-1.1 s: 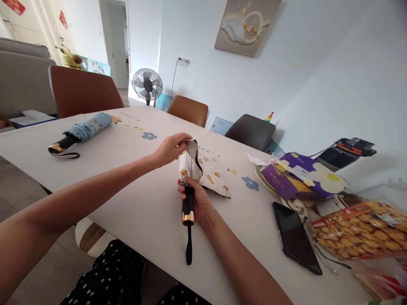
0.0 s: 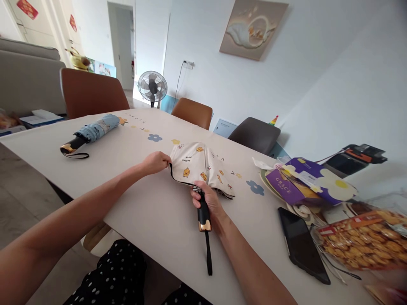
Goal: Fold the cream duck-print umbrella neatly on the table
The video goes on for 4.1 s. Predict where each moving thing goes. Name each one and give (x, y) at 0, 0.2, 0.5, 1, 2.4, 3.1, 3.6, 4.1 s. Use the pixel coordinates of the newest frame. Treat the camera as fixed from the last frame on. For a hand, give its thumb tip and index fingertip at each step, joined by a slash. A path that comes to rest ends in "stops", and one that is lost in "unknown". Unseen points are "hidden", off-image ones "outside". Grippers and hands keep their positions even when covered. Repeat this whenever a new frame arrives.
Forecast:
left hand: (163, 162)/(169, 167) (169, 158)/(178, 158) (185, 160)/(188, 154) (205, 159)/(199, 157) (185, 151)/(180, 145) (218, 180)/(224, 180) (212, 150)/(215, 149) (174, 154)/(179, 152)
right hand: (195, 180)/(198, 187) (193, 181)/(198, 188) (194, 182)/(196, 187) (192, 183)/(195, 188) (192, 179)/(190, 184) (194, 177)/(189, 185) (193, 179)/(190, 184) (195, 179)/(193, 182)

